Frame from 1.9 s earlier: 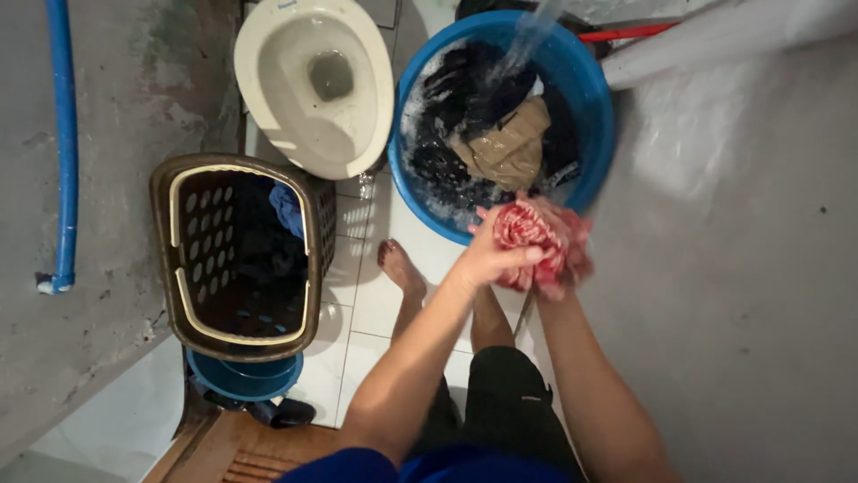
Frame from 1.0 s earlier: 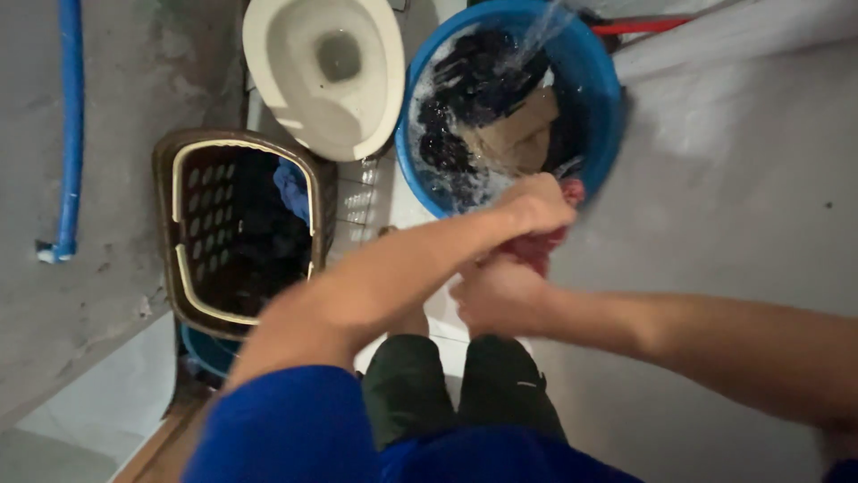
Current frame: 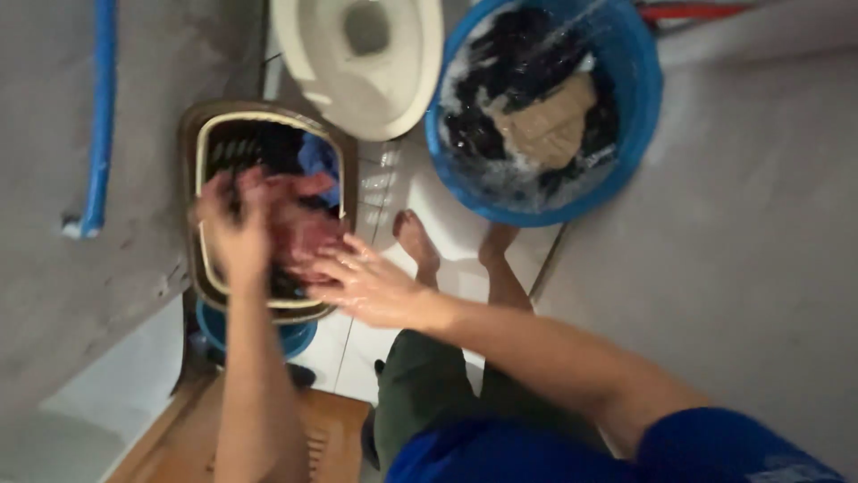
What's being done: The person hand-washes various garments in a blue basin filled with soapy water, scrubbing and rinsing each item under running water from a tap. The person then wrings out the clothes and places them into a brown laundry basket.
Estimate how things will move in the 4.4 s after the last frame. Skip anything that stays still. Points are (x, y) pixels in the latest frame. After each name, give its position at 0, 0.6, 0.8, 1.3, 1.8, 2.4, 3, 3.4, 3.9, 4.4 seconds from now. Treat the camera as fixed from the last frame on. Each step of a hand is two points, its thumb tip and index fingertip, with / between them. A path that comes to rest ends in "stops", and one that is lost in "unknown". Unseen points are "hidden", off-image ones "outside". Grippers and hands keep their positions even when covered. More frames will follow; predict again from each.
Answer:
red patterned garment: (295, 224) (299, 177) stops
black garment with brown patch: hidden (489, 125) (493, 127) (501, 138) (686, 254) (590, 141) (514, 171) (564, 194) (590, 237) (595, 227)
left hand: (260, 195)/(234, 179) (476, 162)/(473, 122) (479, 140)/(483, 111) (499, 169)/(485, 124) (599, 190)/(615, 145) (551, 160)/(549, 131) (497, 174)/(499, 151) (537, 177)/(543, 138) (620, 247)/(621, 217) (582, 191)/(593, 180)
right hand: (353, 295)/(328, 280) (511, 159)/(517, 129) (494, 146)/(506, 120) (507, 159)/(515, 146) (690, 308)/(746, 271) (621, 194)/(636, 177) (520, 169)/(526, 163) (581, 244)/(583, 230) (621, 194)/(571, 190) (625, 165)/(572, 156)

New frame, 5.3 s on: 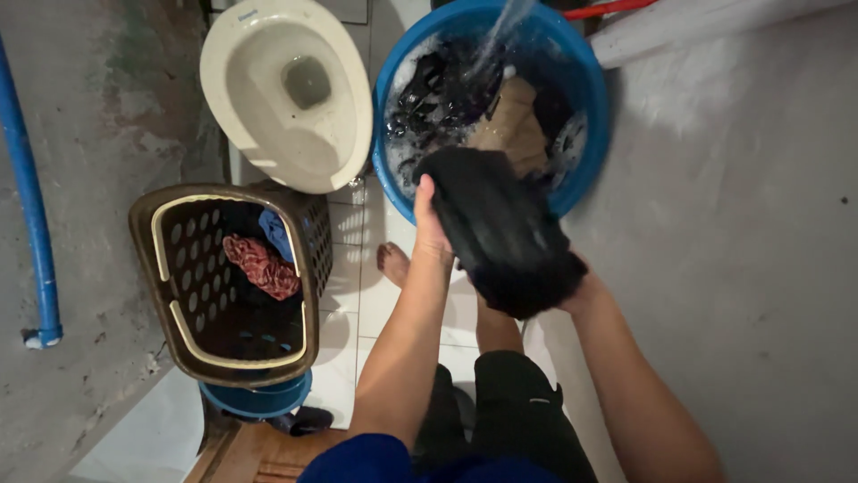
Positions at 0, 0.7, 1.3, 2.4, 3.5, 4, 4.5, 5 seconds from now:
black garment with brown patch: (501, 231) (507, 225) (551, 297) (525, 268) (490, 276) (413, 272) (254, 289) (254, 289)
tan shorts: (512, 125) (512, 125) (512, 125) (512, 125) (512, 125) (512, 125) (512, 125) (484, 128)
left hand: (424, 183)/(462, 157) (438, 197)/(463, 183) (531, 183)/(540, 191) (422, 260)/(446, 206) (517, 249)/(509, 237) (375, 248)/(377, 233) (255, 325)/(222, 316) (454, 171)/(449, 140)
right hand: (559, 219)/(512, 225) (575, 221)/(549, 196) (542, 392)/(527, 369) (605, 288)/(586, 261) (441, 393)/(443, 377) (382, 401)/(378, 386) (386, 303)/(374, 282) (475, 131)/(506, 103)

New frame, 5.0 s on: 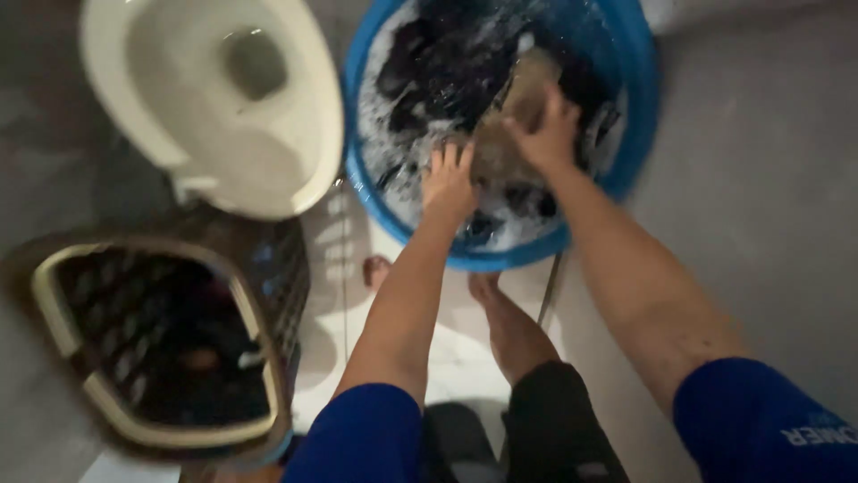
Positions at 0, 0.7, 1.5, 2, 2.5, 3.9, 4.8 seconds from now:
tan shorts: (513, 123) (521, 168) (562, 273) (559, 307) (575, 318) (605, 403) (352, 410)
left hand: (478, 187)/(469, 144) (463, 198)/(453, 188) (663, 342)/(617, 249) (549, 285)/(537, 241) (509, 279)/(517, 219) (652, 325)/(654, 323) (333, 350)/(330, 328)
right hand: (506, 130)/(546, 88) (535, 200)/(536, 163) (658, 296)/(662, 256) (600, 287)/(543, 265) (660, 298)/(569, 274) outside outside

